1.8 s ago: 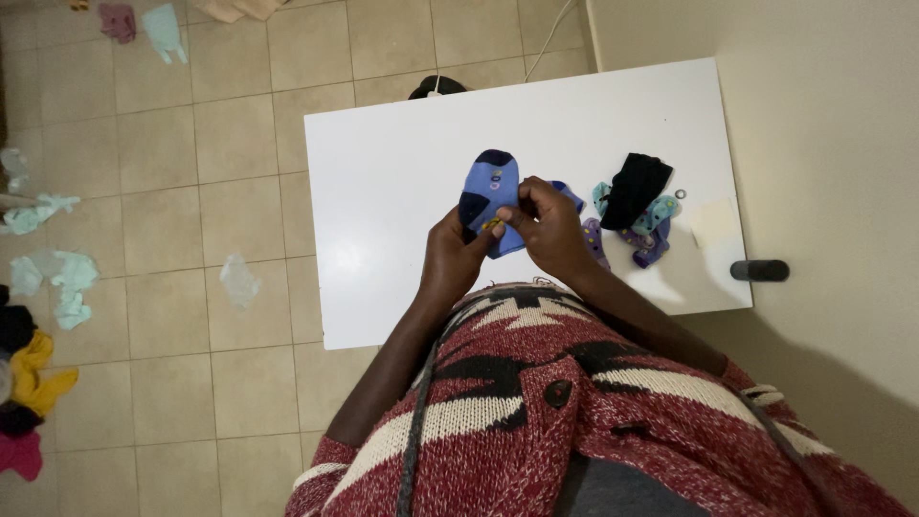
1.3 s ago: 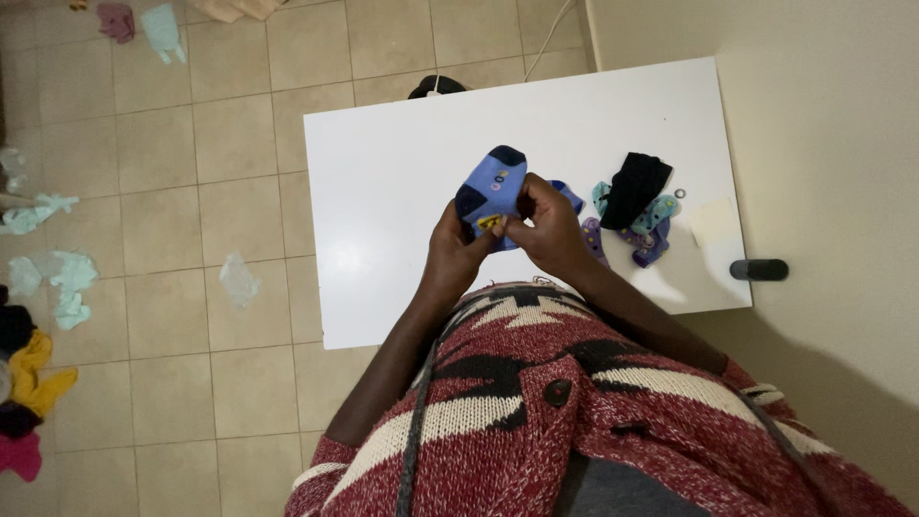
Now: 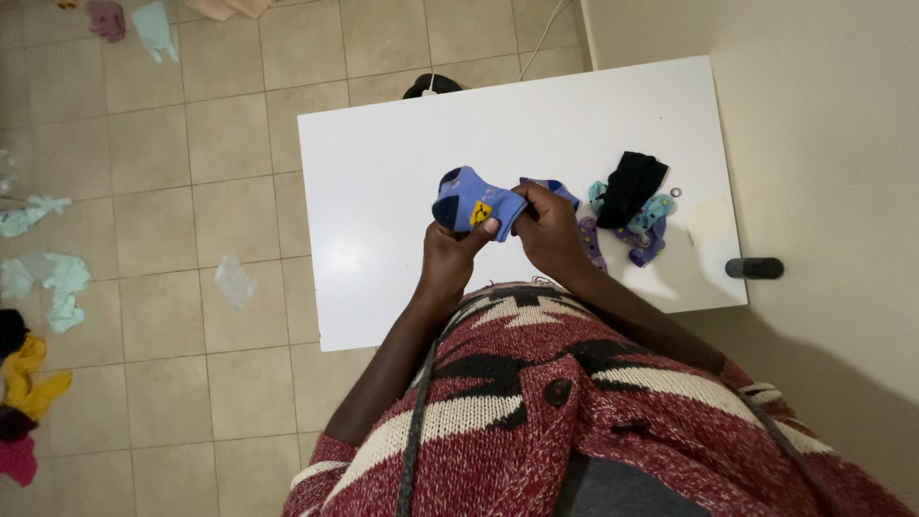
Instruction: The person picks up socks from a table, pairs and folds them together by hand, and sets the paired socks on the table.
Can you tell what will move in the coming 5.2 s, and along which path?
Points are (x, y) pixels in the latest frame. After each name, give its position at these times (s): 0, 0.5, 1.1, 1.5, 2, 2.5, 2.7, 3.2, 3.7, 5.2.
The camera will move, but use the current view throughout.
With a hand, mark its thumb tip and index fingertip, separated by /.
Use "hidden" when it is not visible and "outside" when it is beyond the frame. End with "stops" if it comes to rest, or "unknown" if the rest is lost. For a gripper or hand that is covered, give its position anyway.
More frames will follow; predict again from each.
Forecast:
blue smiley socks with navy toes: (477, 204) (468, 209) (471, 212) (468, 206) (464, 210) (467, 208) (470, 209) (465, 209) (469, 216) (488, 245)
left hand: (495, 223)/(495, 220) (489, 219)/(483, 210) (483, 213)/(488, 223) (495, 230)/(493, 217) (462, 204)/(472, 203) (466, 202)/(480, 205) (457, 202)/(479, 204) (457, 204)/(474, 209) (464, 215)/(476, 220) (478, 250)/(470, 244)
right hand: (507, 209)/(503, 210) (502, 225)/(489, 219) (496, 212)/(499, 222) (504, 197)/(507, 212) (484, 242)/(482, 221) (482, 238)/(484, 215) (481, 241)/(484, 215) (493, 229)/(498, 190) (496, 226)/(485, 211) (503, 244)/(500, 228)

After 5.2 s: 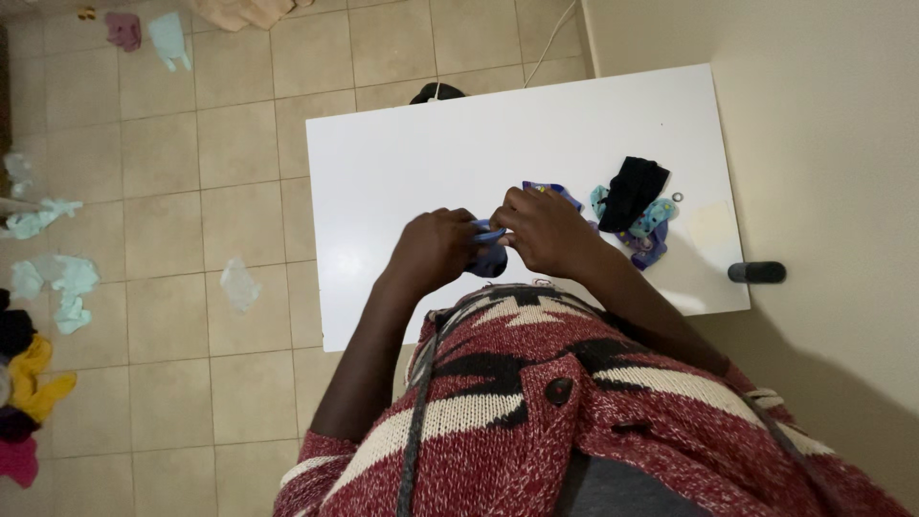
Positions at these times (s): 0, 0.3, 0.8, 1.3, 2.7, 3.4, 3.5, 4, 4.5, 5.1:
blue smiley socks with navy toes: (487, 246) (484, 241) (481, 233) (476, 244) (457, 260) (470, 242) (466, 245) (468, 244) (465, 249) (488, 230)
left hand: (477, 251)/(469, 244) (473, 240)/(490, 229) (476, 217)/(475, 189) (482, 220)/(478, 175) (472, 223)/(476, 205) (466, 219)/(471, 233) (465, 218)/(469, 232) (460, 211)/(466, 225) (462, 218)/(464, 230) (485, 231)/(480, 228)
right hand: (502, 244)/(498, 229) (507, 254)/(501, 235) (494, 255)/(502, 238) (484, 261)/(476, 232) (484, 276)/(470, 251) (482, 252)/(477, 238) (481, 260)/(479, 251) (483, 267)/(480, 256) (485, 267)/(483, 269) (499, 216)/(509, 181)

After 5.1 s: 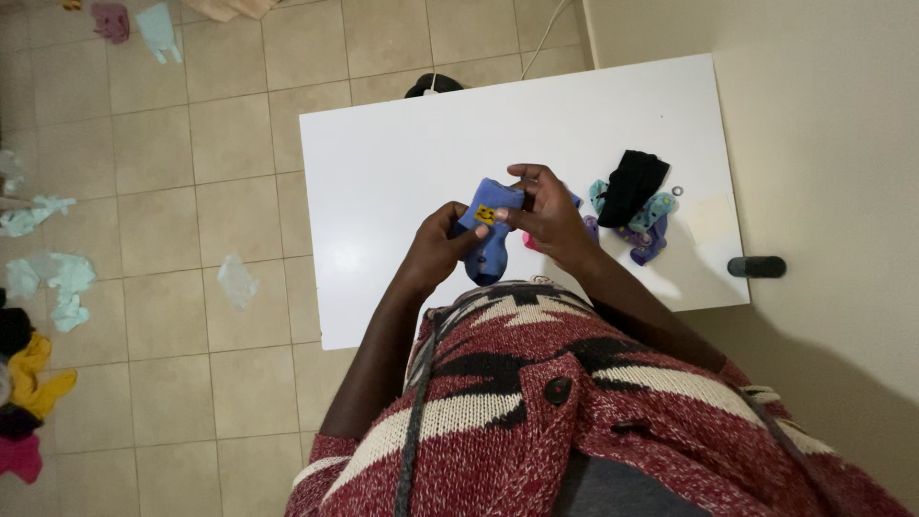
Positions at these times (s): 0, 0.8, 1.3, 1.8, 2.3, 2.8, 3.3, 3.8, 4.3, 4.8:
blue smiley socks with navy toes: (488, 227) (498, 227) (498, 240) (493, 237) (489, 216) (485, 221) (491, 227) (466, 203) (485, 210) (468, 203)
left hand: (485, 228)/(480, 225) (480, 220)/(486, 223) (475, 212)/(485, 200) (480, 221)/(472, 198) (484, 225)/(468, 189) (469, 219)/(477, 218) (480, 221)/(486, 220) (455, 208)/(460, 208) (477, 224)/(473, 191) (475, 216)/(475, 198)
right hand: (499, 214)/(509, 177) (498, 217)/(490, 205) (500, 223)/(489, 208) (515, 213)/(489, 209) (500, 206)/(490, 189) (483, 230)/(488, 181) (497, 208)/(500, 197) (486, 232)/(487, 213) (505, 211)/(501, 207) (492, 218)/(491, 205)

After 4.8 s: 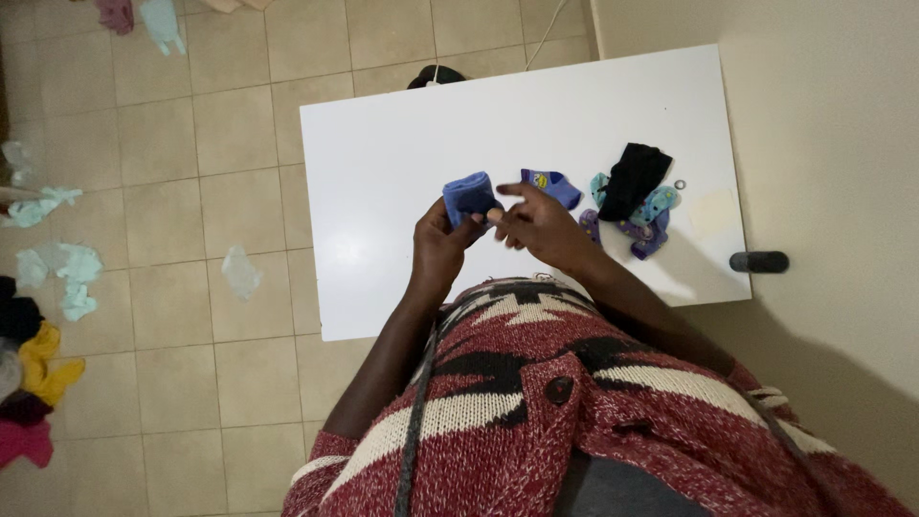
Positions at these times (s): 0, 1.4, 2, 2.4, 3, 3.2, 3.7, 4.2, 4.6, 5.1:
blue smiley socks with navy toes: (470, 200) (498, 265) (384, 151) (371, 135) (338, 137) stops
blue sock with purple cuff: (553, 187) (553, 187) (553, 187) (553, 187) (553, 187) (553, 187) (564, 154) (545, 141) (513, 168) (504, 191)
blue sock with purple cuff: (652, 237) (652, 237) (652, 237) (652, 237) (652, 237) (652, 237) (687, 188) (692, 189) (604, 178) (546, 233)
left hand: (477, 212)/(477, 194) (494, 239)/(500, 220) (370, 127)/(361, 106) (355, 95)/(338, 93) (394, 124)/(360, 122) (464, 133)/(439, 113) (576, 113)/(559, 113) (553, 102)/(547, 107) (526, 140)/(513, 120) (509, 193)/(518, 182)
right hand: (494, 214)/(493, 201) (507, 195)/(497, 212) (502, 159)/(494, 167) (521, 156)/(514, 166) (643, 164)/(638, 162) (710, 181)/(709, 174) (705, 160)/(706, 176) (731, 157)/(746, 155) (634, 149)/(621, 130) (556, 184)/(547, 186)

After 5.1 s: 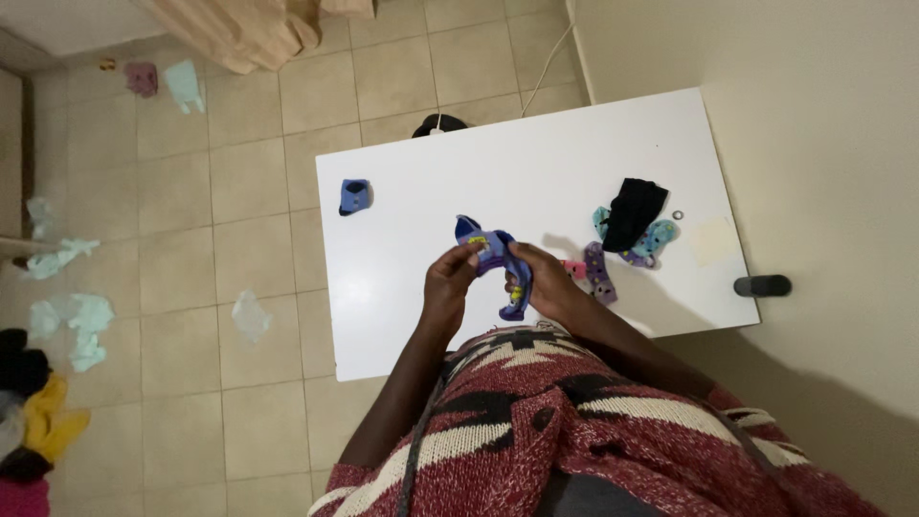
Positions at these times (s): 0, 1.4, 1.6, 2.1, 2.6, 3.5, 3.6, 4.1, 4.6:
blue sock with purple cuff: (481, 244) (441, 244) (435, 248) (474, 248) (478, 278) (474, 275) (475, 277) (483, 250) (472, 250)
blue sock with purple cuff: (517, 283) (509, 282) (513, 245) (502, 248) (510, 249) (502, 252) (498, 254) (515, 251) (519, 289)
left hand: (472, 257)/(479, 248) (442, 252)/(439, 232) (438, 254)/(410, 220) (498, 265)/(489, 268) (486, 259)/(488, 270) (472, 249)/(475, 258) (472, 252)/(476, 258) (492, 275)/(487, 277) (470, 256)/(460, 224)
right hand: (512, 248)/(506, 249) (510, 252)/(513, 256) (514, 247)/(518, 243) (508, 235)/(514, 232) (525, 227)/(531, 225) (524, 239)/(534, 219) (518, 245)/(512, 242) (520, 240)/(521, 243) (507, 256)/(493, 255)

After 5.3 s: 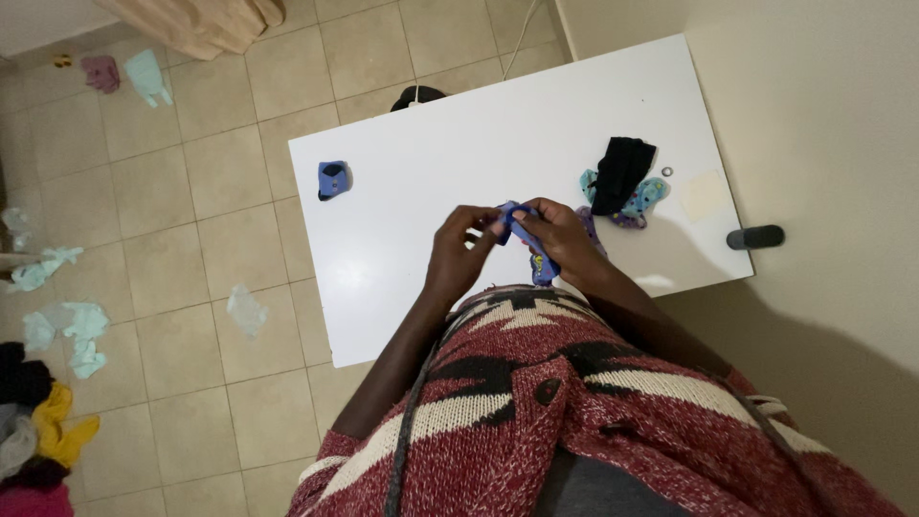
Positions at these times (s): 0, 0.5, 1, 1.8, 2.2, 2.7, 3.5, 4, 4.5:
blue sock with purple cuff: (507, 221) (507, 225) (496, 241) (492, 226) (490, 233) (499, 208) (482, 176) (496, 179) (511, 161)
blue sock with purple cuff: (536, 251) (535, 249) (513, 242) (504, 236) (515, 235) (543, 265) (517, 241) (529, 247) (523, 210)
left hand: (497, 223)/(495, 211) (503, 238)/(502, 223) (491, 227)/(487, 209) (488, 225)/(483, 206) (478, 223)/(468, 196) (513, 237)/(512, 231) (507, 241)/(506, 241) (502, 242)/(515, 239) (530, 217)/(524, 202)
right hand: (517, 214)/(515, 219) (517, 213)/(514, 220) (503, 223)/(498, 223) (501, 231)/(501, 223) (497, 238)/(504, 228) (511, 218)/(528, 228) (510, 203)/(501, 191) (518, 189)/(510, 198) (516, 188)/(512, 173)

